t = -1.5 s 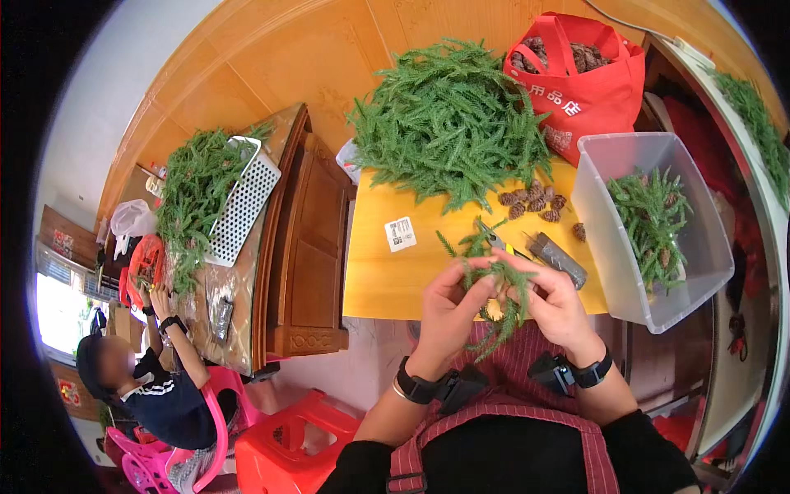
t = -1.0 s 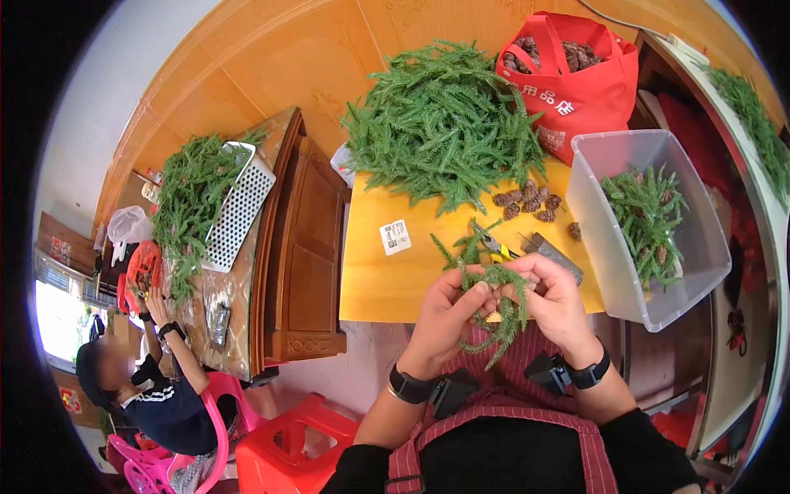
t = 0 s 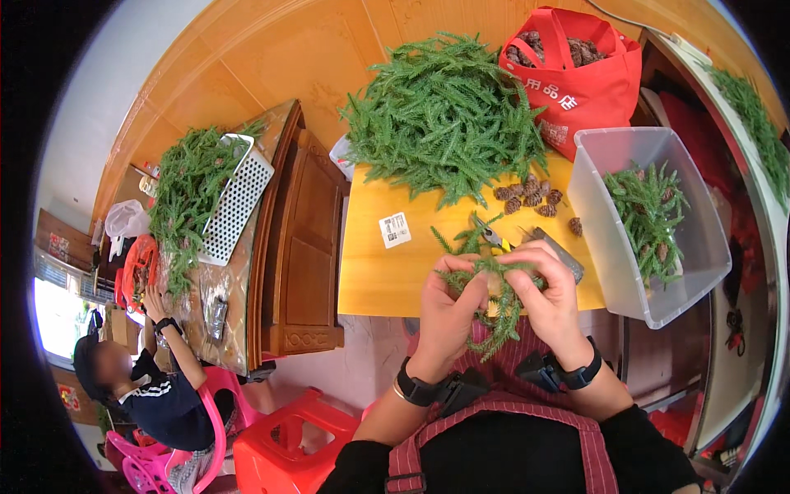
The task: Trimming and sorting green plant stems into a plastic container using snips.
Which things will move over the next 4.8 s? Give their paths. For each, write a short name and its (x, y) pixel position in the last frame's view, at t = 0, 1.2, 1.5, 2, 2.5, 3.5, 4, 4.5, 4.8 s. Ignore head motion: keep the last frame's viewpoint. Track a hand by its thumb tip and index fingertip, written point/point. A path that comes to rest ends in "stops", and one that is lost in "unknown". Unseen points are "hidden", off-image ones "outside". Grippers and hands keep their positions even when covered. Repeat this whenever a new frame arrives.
left hand: (483, 275)/(471, 267) (485, 280)/(483, 269) (487, 283)/(488, 271) (492, 288)/(490, 280) (491, 279)/(488, 273) (489, 289)/(486, 278) (494, 294)/(493, 283) (479, 277)/(475, 268) (481, 280)/(475, 272)
right hand: (509, 275)/(507, 259) (509, 284)/(500, 254) (502, 286)/(497, 265) (503, 290)/(505, 270) (500, 287)/(506, 273) (505, 274)/(498, 272) (520, 265)/(507, 261) (498, 286)/(495, 256) (500, 278)/(493, 257)

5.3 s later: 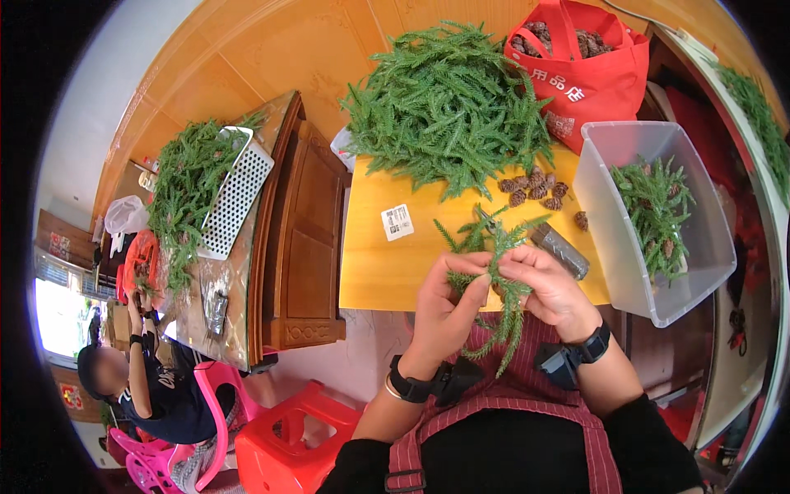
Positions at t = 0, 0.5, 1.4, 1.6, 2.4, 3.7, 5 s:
branched green pine stem: (504, 284) (501, 282) (502, 281) (502, 281) (506, 302) (497, 304) (494, 287)
right hand: (503, 263)/(497, 265) (504, 278)/(498, 260) (501, 279)/(502, 262) (502, 271)/(503, 258) (509, 268)/(502, 269) (505, 294)/(518, 285) (500, 286)/(497, 272)

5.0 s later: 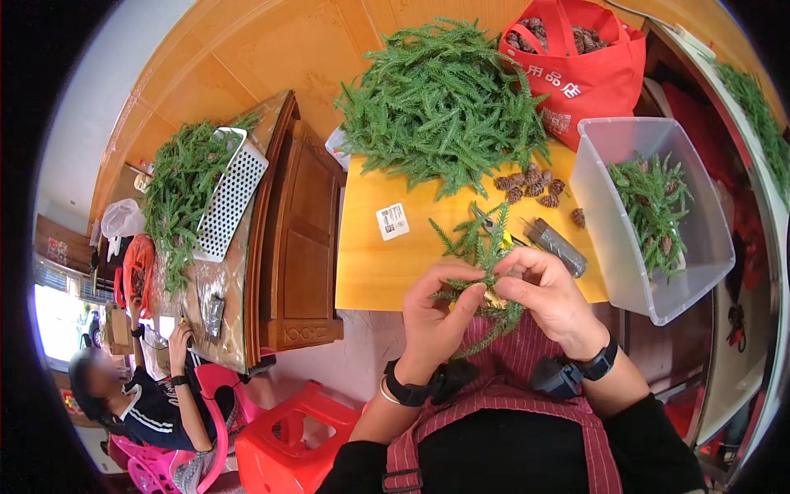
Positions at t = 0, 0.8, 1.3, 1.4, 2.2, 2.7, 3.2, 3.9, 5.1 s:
branched green pine stem: (491, 287) (496, 297) (498, 287) (498, 287) (502, 302) (499, 317) (497, 311) (489, 290) (503, 292)
left hand: (477, 286)/(476, 274) (480, 283)/(478, 276) (483, 280)/(480, 272) (483, 279)/(481, 273) (480, 282)/(478, 275) (492, 292)/(485, 291) (489, 287)/(482, 286) (479, 271)/(477, 270) (494, 304)/(491, 295)
right hand: (498, 285)/(494, 271) (499, 282)/(502, 270) (506, 282)/(503, 258) (507, 281)/(504, 259) (515, 270)/(502, 268) (507, 311)/(510, 305) (510, 301)/(521, 287) (505, 268)/(521, 265) (511, 300)/(513, 291)

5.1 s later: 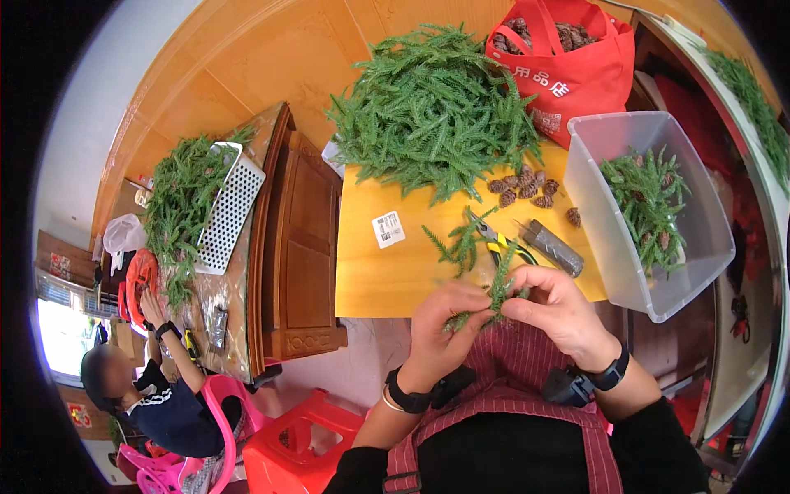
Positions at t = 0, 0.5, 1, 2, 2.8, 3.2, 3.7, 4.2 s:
branched green pine stem: (496, 296) (500, 306) (502, 309) (497, 303) (509, 314) (505, 316) (496, 300) (504, 295)
left hand: (488, 308)/(484, 300) (487, 298)/(482, 293) (489, 293)/(488, 289) (487, 292)/(480, 283) (493, 298)/(488, 292) (494, 302)/(490, 294) (491, 273)/(489, 274) (492, 280)/(490, 266)
right hand: (505, 304)/(506, 295) (509, 302)/(508, 289) (512, 293)/(510, 289) (512, 310)/(511, 295) (512, 293)/(503, 297) (509, 313)/(503, 303) (507, 284)/(517, 273) (517, 294)/(514, 275)

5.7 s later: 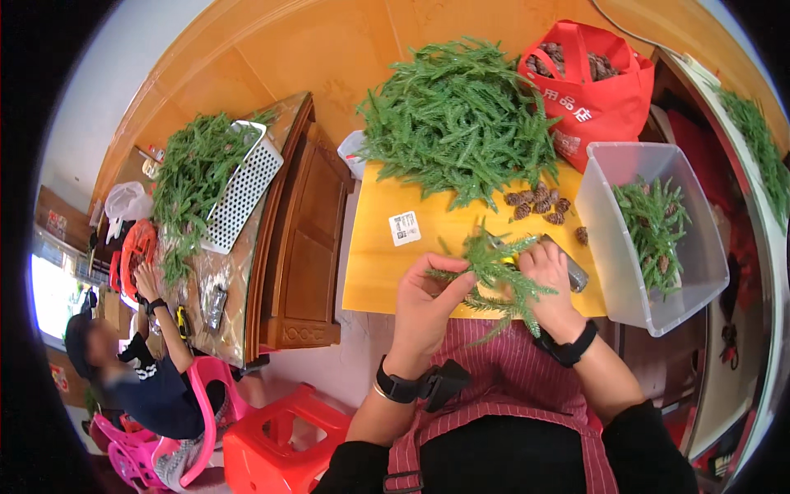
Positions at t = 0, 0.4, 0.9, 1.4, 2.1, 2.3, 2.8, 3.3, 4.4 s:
branched green pine stem: (500, 282) (505, 272) (510, 270) (514, 276) (515, 279) (516, 282) (520, 293) (521, 264) (525, 269)
yellow and black snips: (516, 257) (535, 309) (548, 307) (548, 307) (544, 306) (547, 306) (546, 293) (552, 290) (549, 304)
left hand: (468, 277)/(460, 263) (476, 270)/(467, 260) (483, 270)/(473, 259) (490, 276)/(482, 266) (492, 277)/(487, 266) (489, 275)/(483, 267) (484, 282)/(483, 278) (479, 272)/(478, 237) (488, 291)/(492, 275)
right hand: (514, 279)/(524, 263) (536, 316)/(528, 311) (542, 332)/(545, 328) (542, 336)/(549, 321) (537, 328)/(541, 315) (542, 329)/(538, 305) (544, 320)/(555, 304) (546, 318)/(555, 298) (545, 336)/(542, 326)

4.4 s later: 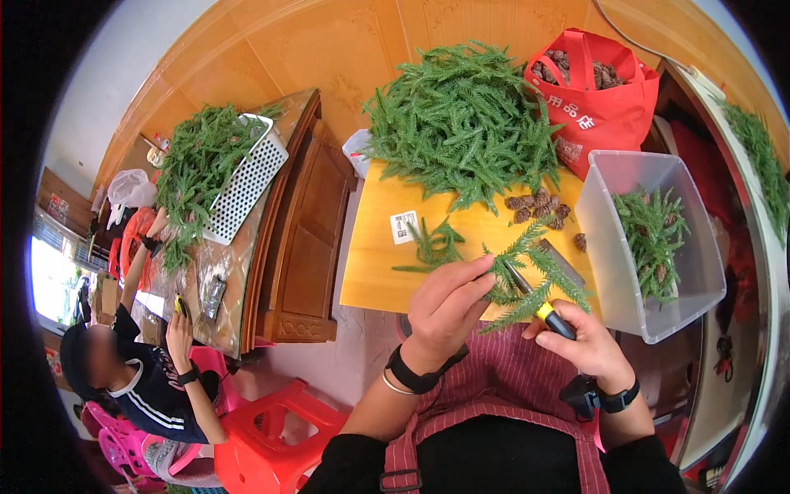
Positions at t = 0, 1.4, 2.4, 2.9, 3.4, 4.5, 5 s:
branched green pine stem: (521, 272) (489, 242) (491, 248) (492, 246) (483, 247) (483, 246) (490, 251)
yellow and black snips: (543, 308) (539, 295) (539, 298) (541, 296) (543, 290) (544, 289) (539, 311)
left hand: (483, 291)/(488, 276) (478, 269)/(468, 265) (477, 278)/(462, 269) (475, 276)/(467, 265) (472, 272)/(466, 259) (473, 265)/(467, 253) (476, 266)/(468, 258)
right hand: (538, 339)/(535, 329) (533, 326)/(550, 309) (527, 337)/(547, 315) (532, 329)/(553, 312) (538, 318)/(556, 298) (547, 318)/(563, 304) (534, 346)/(547, 341)

